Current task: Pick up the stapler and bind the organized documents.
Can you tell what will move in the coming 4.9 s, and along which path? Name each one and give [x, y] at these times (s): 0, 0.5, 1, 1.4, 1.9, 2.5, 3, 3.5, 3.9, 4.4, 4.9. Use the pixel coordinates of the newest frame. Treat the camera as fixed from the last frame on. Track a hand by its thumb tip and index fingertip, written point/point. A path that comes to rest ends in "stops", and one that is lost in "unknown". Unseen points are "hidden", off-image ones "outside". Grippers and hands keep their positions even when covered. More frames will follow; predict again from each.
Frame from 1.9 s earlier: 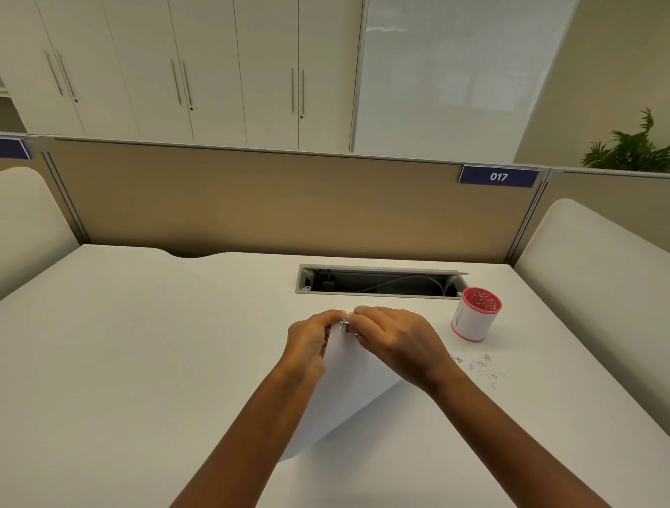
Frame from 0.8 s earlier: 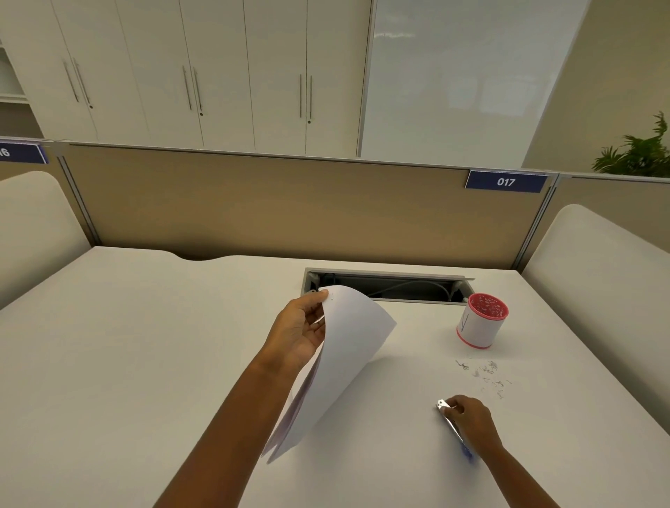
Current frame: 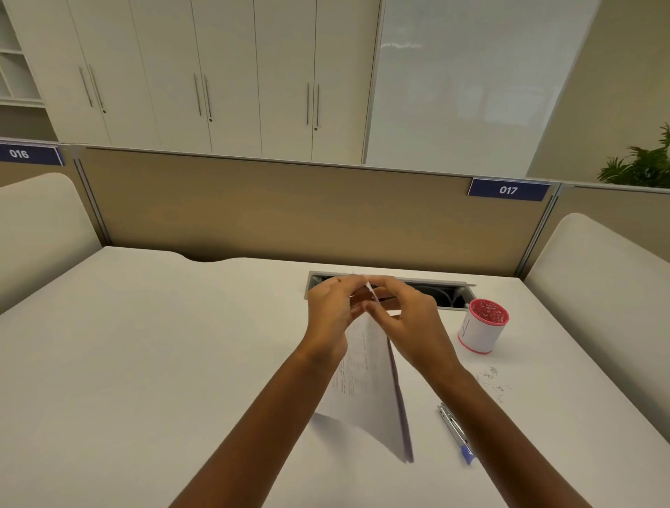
stack of printed white paper: [366, 377] [370, 374] [338, 390] [347, 390] [351, 394] [357, 392] [366, 382] [381, 374] [361, 373] [361, 372] [354, 371]
left hand: [361, 274]/[373, 276] [378, 257]/[377, 259] [356, 268]/[365, 275] [360, 269]/[369, 280] [371, 268]/[380, 277] [370, 268]/[378, 277] [378, 274]/[385, 282] [383, 263]/[381, 268] [384, 263]/[380, 270] [387, 264]/[383, 272] [378, 265]/[372, 273]
right hand: [363, 297]/[361, 274] [389, 267]/[377, 271] [374, 283]/[379, 277] [369, 284]/[375, 282] [380, 278]/[384, 273] [383, 282]/[387, 279] [383, 269]/[389, 264] [398, 258]/[395, 264] [391, 255]/[396, 263] [388, 260]/[393, 271] [402, 301]/[408, 313]

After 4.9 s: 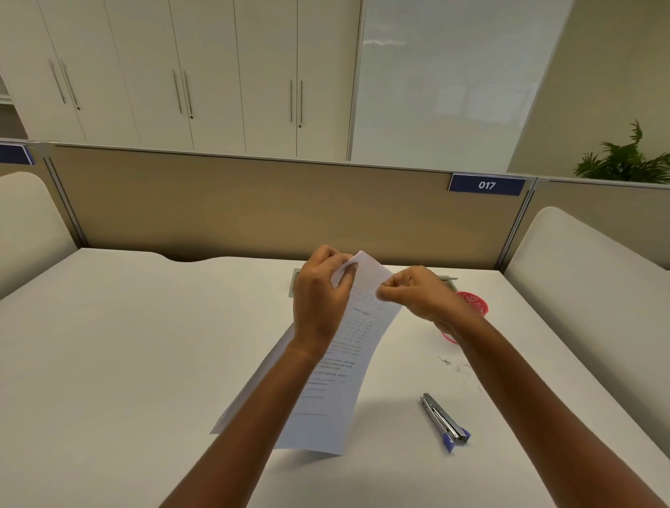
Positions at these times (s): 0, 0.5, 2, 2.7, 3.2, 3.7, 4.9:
stack of printed white paper: [333, 364] [327, 346] [337, 347] [329, 350] [330, 339] [351, 348] [355, 352]
silver and blue stapler: [444, 421] [444, 421] [444, 421] [438, 420] [410, 329] [407, 283] [377, 248]
left hand: [355, 259]/[350, 267] [317, 256]/[319, 265] [313, 330]/[304, 317] [298, 317]/[300, 318] [309, 307]/[305, 310] [327, 315]/[328, 308] [343, 314]/[336, 310]
right hand: [380, 295]/[386, 306] [478, 399]/[479, 399] [375, 357]/[374, 345] [432, 425]/[439, 431] [424, 334]/[398, 320] [430, 278]/[398, 263] [362, 257]/[367, 235]

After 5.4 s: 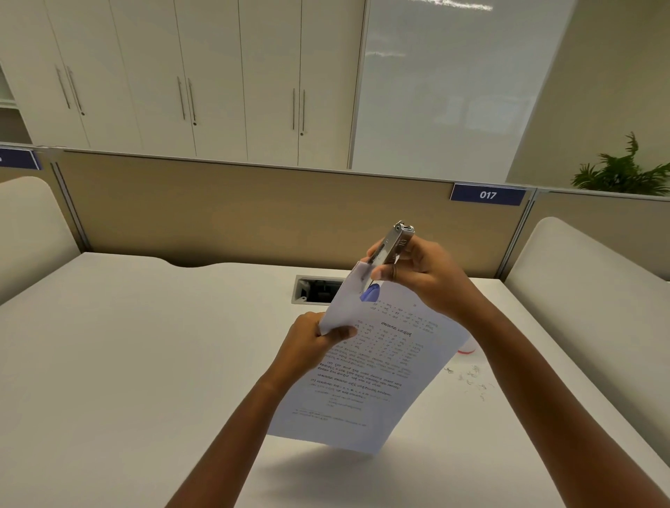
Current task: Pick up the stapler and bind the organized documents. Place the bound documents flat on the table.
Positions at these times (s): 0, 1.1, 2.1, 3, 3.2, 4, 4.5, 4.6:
stack of printed white paper: [366, 364] [370, 365] [344, 343] [329, 333] [317, 345] [306, 301] [268, 292] [262, 293]
silver and blue stapler: [387, 255] [381, 255] [438, 409] [441, 416] stops
left hand: [350, 324]/[348, 316] [355, 324]/[350, 319] [317, 311]/[315, 309] [292, 295]/[296, 295] [281, 302]/[283, 301] [258, 338]/[263, 341] [226, 322]/[228, 326] [218, 323]/[220, 328]
right hand: [368, 268]/[369, 254] [361, 262]/[365, 250] [433, 405]/[444, 409] [385, 373]/[382, 362] [390, 381]/[383, 370] [349, 341]/[355, 334] [303, 326]/[307, 318] [296, 327]/[301, 320]

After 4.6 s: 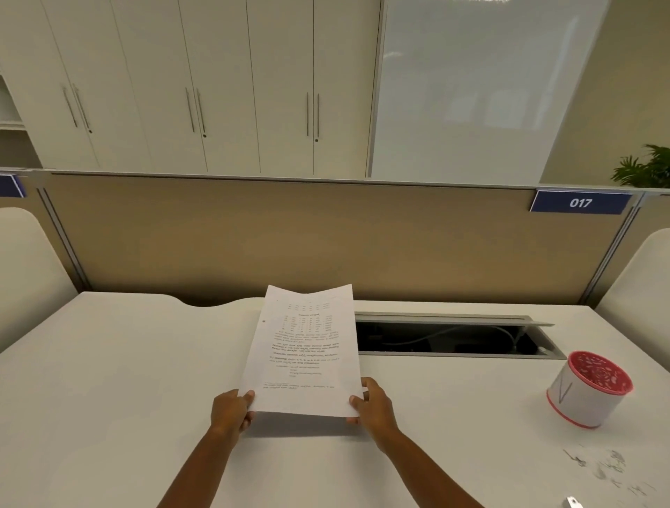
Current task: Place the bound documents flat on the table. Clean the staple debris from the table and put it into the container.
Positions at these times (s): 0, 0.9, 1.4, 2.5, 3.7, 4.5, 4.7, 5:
stack of printed white paper: [305, 351] [287, 352] stops
silver and blue stapler: [573, 504] hidden hidden hidden hidden [446, 381] [433, 375] [432, 377]
left hand: [249, 395]/[251, 404] [250, 397]/[223, 386] [251, 396]/[223, 386] [397, 477]/[378, 465] [401, 438]/[382, 452] [404, 421]/[379, 393] [394, 407]/[381, 423] [397, 410]/[380, 409]
right hand: [353, 397]/[357, 383] [328, 398]/[338, 377] [326, 393]/[338, 374] outside [464, 453]/[481, 426] [445, 389]/[451, 372] [431, 385]/[437, 368] [425, 378]/[439, 365]

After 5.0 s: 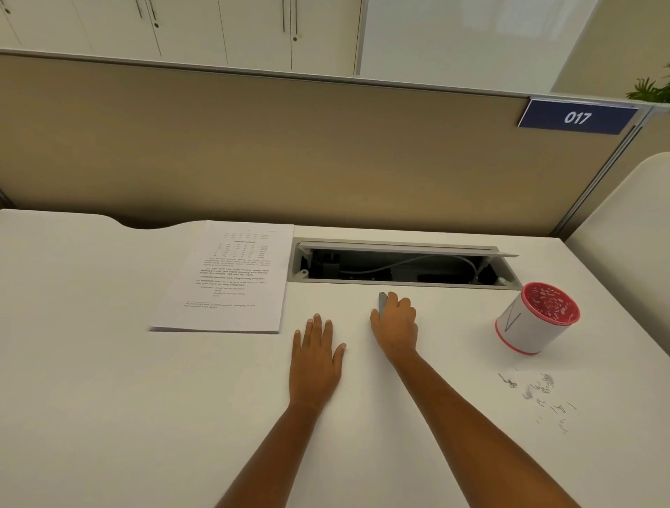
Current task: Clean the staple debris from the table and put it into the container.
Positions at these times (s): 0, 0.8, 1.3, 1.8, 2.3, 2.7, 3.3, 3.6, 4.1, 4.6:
silver and blue stapler: [383, 305] [387, 318] stops
small metal staple debris: [540, 393] [540, 393] [519, 383] [544, 367] [557, 295] [542, 401] [528, 390] [512, 383] [534, 352] [557, 320]
left hand: [339, 337]/[327, 335] [354, 363]/[342, 379] [383, 390]/[364, 387] [379, 388]/[359, 385] [377, 387]/[355, 386] [376, 388]/[353, 386] [392, 402]/[357, 365] [391, 398]/[358, 366] [379, 389]/[359, 384] [377, 388]/[357, 383]
right hand: [375, 306]/[392, 294] [537, 378]/[546, 369] [524, 391]/[513, 382] [546, 370]/[536, 361] [564, 285]/[555, 281] [570, 353]/[560, 346] [538, 395]/[528, 389] [519, 397]/[498, 369] [527, 392]/[522, 398] [554, 320]/[556, 313]

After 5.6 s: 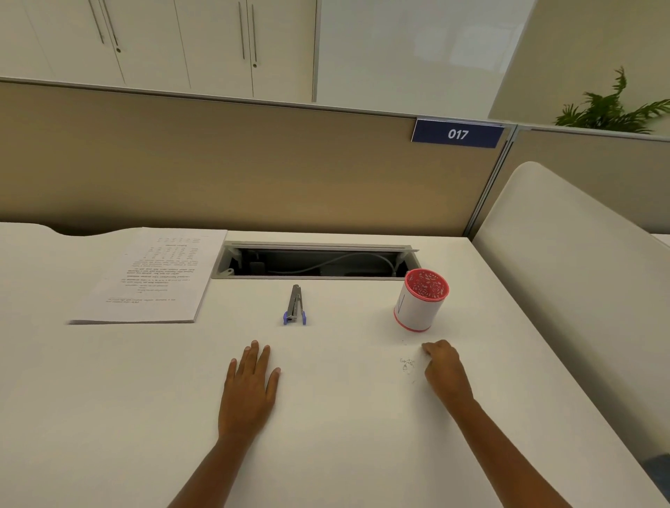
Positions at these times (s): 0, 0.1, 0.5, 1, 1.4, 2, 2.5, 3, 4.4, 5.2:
small metal staple debris: [407, 364] [406, 362] [407, 360] [408, 357] [409, 355] [427, 280] [401, 378] [405, 378] [394, 388] [394, 388]
right hand: [441, 364]/[427, 350] [429, 366]/[414, 347] [405, 377]/[394, 363] [410, 375]/[399, 376] [412, 356]/[408, 354] [437, 279]/[429, 277] [416, 355]/[403, 341] [424, 384]/[414, 378] [415, 323]/[416, 319] [409, 363]/[396, 359]

